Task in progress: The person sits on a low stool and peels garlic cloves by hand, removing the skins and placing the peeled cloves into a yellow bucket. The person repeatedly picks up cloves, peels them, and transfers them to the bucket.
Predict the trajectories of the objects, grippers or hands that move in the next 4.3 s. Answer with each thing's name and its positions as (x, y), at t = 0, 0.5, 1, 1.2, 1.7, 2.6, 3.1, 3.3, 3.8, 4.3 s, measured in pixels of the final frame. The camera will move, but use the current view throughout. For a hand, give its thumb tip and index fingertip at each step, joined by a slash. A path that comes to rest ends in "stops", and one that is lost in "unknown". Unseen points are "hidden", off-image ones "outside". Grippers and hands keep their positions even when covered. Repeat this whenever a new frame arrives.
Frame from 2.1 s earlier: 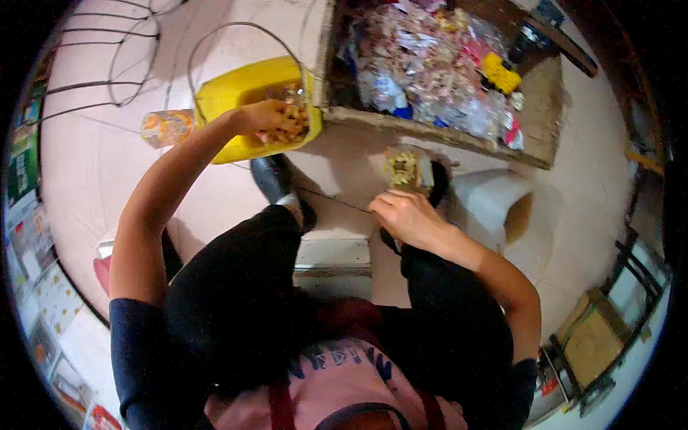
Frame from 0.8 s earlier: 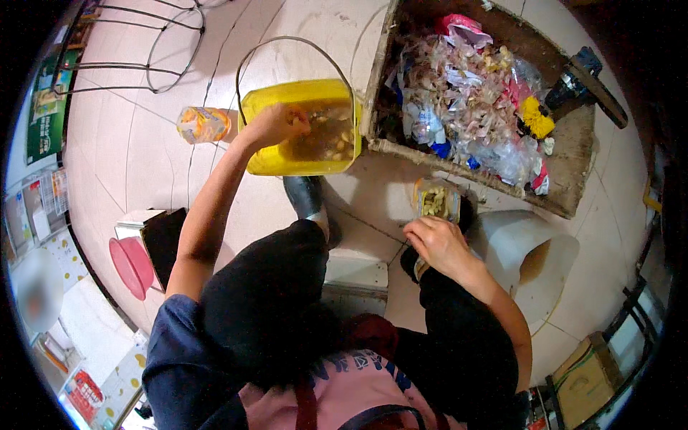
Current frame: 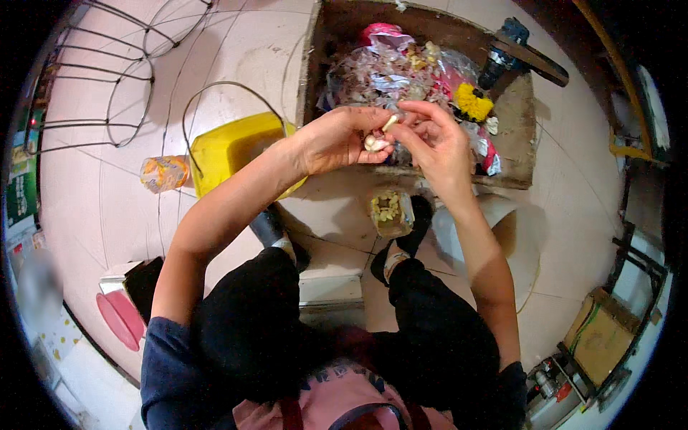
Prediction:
handful of unpeeled garlic cloves: (375, 143) (373, 138) (366, 144) (362, 146) (362, 150) (363, 143) (364, 139) (371, 121) (361, 136) hidden
garlic clove: (390, 123) (403, 111) (398, 114) (394, 119) (397, 129) (397, 111) (396, 122) (390, 123) (422, 112) (433, 127)
left hand: (379, 112)/(393, 119) (387, 106)/(400, 121) (390, 103)/(395, 124) (388, 108)/(391, 125) (391, 117)/(392, 131) (390, 111)/(392, 114) (395, 119)/(403, 121) (395, 121)/(400, 123) (380, 98)/(399, 117) (384, 104)/(391, 114)
right hand: (399, 126)/(400, 111) (415, 114)/(404, 114) (404, 125)/(408, 114) (406, 127)/(407, 115) (422, 121)/(427, 115) (424, 117)/(432, 102) (415, 125)/(424, 126) (425, 116)/(435, 108) (423, 113)/(422, 110) (392, 122)/(400, 114)

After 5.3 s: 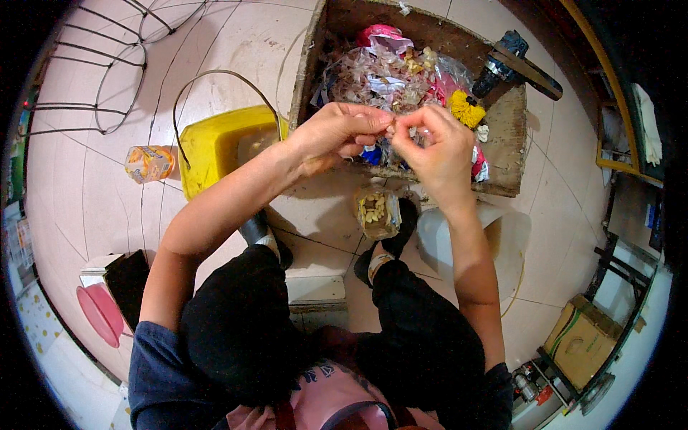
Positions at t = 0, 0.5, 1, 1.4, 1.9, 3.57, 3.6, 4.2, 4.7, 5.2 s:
garlic clove: hidden hidden (451, 135) (434, 138) hidden (458, 128) (453, 131) hidden hidden hidden
garlic clove: hidden hidden hidden hidden hidden hidden hidden hidden (377, 102) (392, 105)
left hand: (388, 118)/(395, 121) (383, 116)/(390, 111) (383, 111)/(389, 112) (381, 114)/(383, 111) (390, 126)/(387, 117) (385, 112)/(399, 101) (386, 113)/(399, 102) (369, 86)/(391, 106) (367, 86)/(392, 97) (380, 95)/(396, 108)
right hand: (402, 125)/(411, 123) (400, 132)/(405, 125) (413, 122)/(418, 115) (397, 127)/(402, 125) (412, 123)/(421, 115) (425, 110)/(429, 109) (420, 112)/(423, 113) (387, 118)/(381, 118) (387, 112)/(384, 110) (396, 114)/(397, 118)

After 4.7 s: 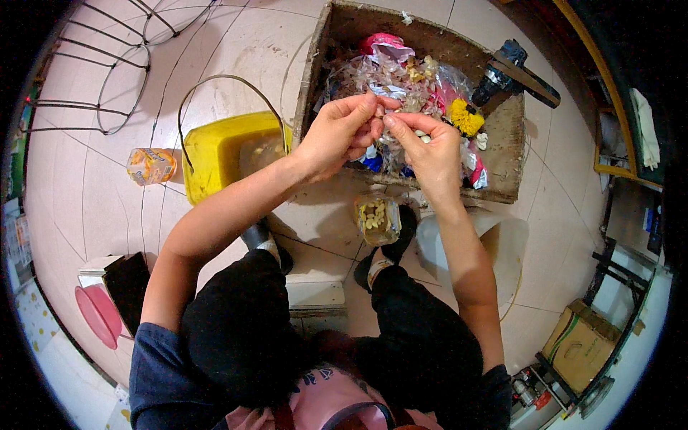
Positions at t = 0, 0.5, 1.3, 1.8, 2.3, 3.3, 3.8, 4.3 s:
garlic clove: (381, 111) (395, 114) (388, 121) (386, 120) (393, 115) (394, 116) hidden hidden
handful of peeled garlic cloves: (424, 137) (428, 133) (443, 132) (451, 131) (432, 136) hidden hidden hidden
left hand: (371, 94)/(394, 106) (383, 103)/(398, 117) (380, 113)/(389, 120) (382, 125)/(392, 121) (386, 119)/(394, 119) (387, 124)/(398, 113) (370, 104)/(382, 108) (381, 112)/(391, 113)
right hand: (390, 121)/(387, 119) (399, 122)/(400, 126) (399, 131)/(403, 125) (416, 122)/(425, 118) (401, 129)/(410, 132) (406, 128)/(412, 119) (390, 125)/(394, 114) (409, 115)/(416, 109)

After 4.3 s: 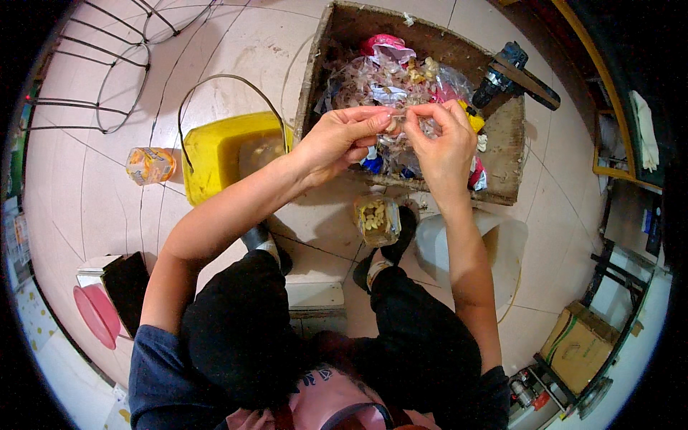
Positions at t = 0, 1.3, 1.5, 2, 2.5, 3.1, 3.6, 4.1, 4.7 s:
handful of unpeeled garlic cloves: hidden (350, 120) (352, 124) (352, 124) (347, 134) (353, 152) hidden hidden hidden
left hand: (382, 114)/(391, 115) (383, 123)/(392, 112) (385, 130)/(392, 117) (383, 125)/(393, 122) (353, 84)/(386, 124) (372, 115)/(388, 138) (379, 127)/(383, 124) (381, 130)/(380, 127) (383, 123)/(388, 121)
right hand: (409, 118)/(417, 111) (401, 135)/(405, 128) (404, 133)/(410, 131) (425, 126)/(435, 106) (432, 125)/(421, 124) (381, 141)/(382, 129) (394, 130)/(396, 132) (392, 129)/(394, 133) (393, 126)/(399, 127)

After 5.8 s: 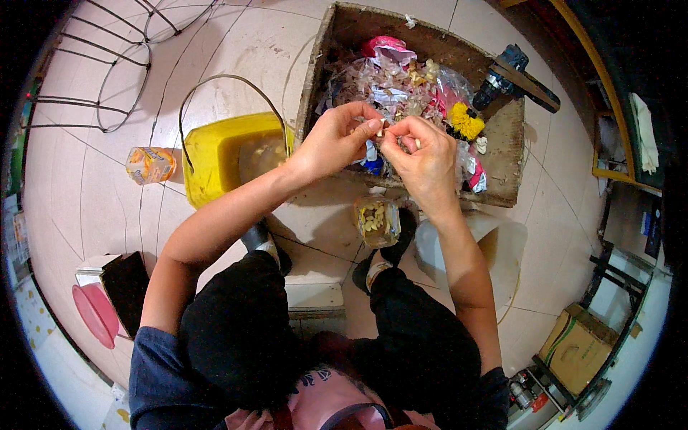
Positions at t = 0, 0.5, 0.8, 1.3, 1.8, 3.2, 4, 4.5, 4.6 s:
handful of peeled garlic cloves: (417, 143) (423, 150) (425, 147) (428, 141) (431, 135) (437, 141) hidden hidden hidden
left hand: (381, 122)/(381, 127) (378, 121)/(383, 124) (381, 121)/(386, 126) (384, 134)/(381, 126) (387, 138)/(393, 123) (378, 121)/(393, 126) (377, 116)/(382, 128) (384, 141)/(386, 128) (380, 142)/(383, 124)
right hand: (388, 134)/(398, 137) (391, 137)/(395, 132) (392, 135)/(401, 135) (402, 133)/(409, 125) (396, 134)/(404, 136) (396, 130)/(399, 133) (396, 140)/(401, 133) (432, 118)/(440, 114) (433, 119)/(438, 108)

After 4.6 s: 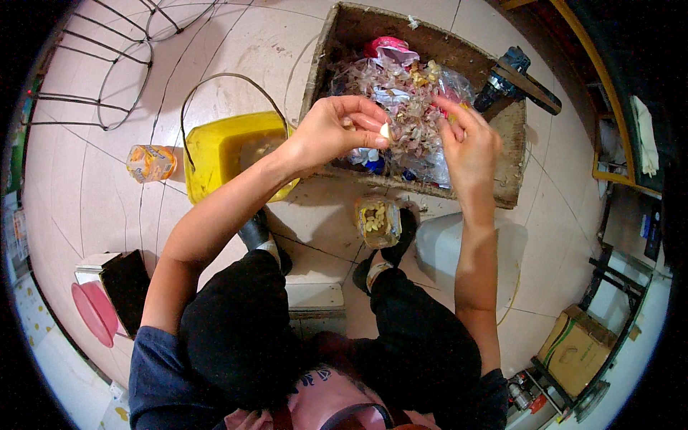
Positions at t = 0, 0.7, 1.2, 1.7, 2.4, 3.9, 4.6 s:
handful of unpeeled garlic cloves: (347, 123) (347, 123) (351, 132) (355, 140) (355, 147) hidden hidden
garlic clove: hidden hidden hidden hidden (370, 135) (382, 124) (390, 132)
left hand: (383, 143)/(385, 125) (386, 132)/(389, 122) (375, 120)/(372, 120) (351, 75)/(392, 125) (377, 101)/(395, 114) (379, 133)/(383, 125) (381, 141)/(383, 132)
right hand: (435, 121)/(440, 110) (391, 141)/(400, 131) (392, 145)/(396, 134) (407, 139)/(399, 135) (381, 145)/(385, 138) (399, 143)/(402, 139) (405, 138)/(410, 130)

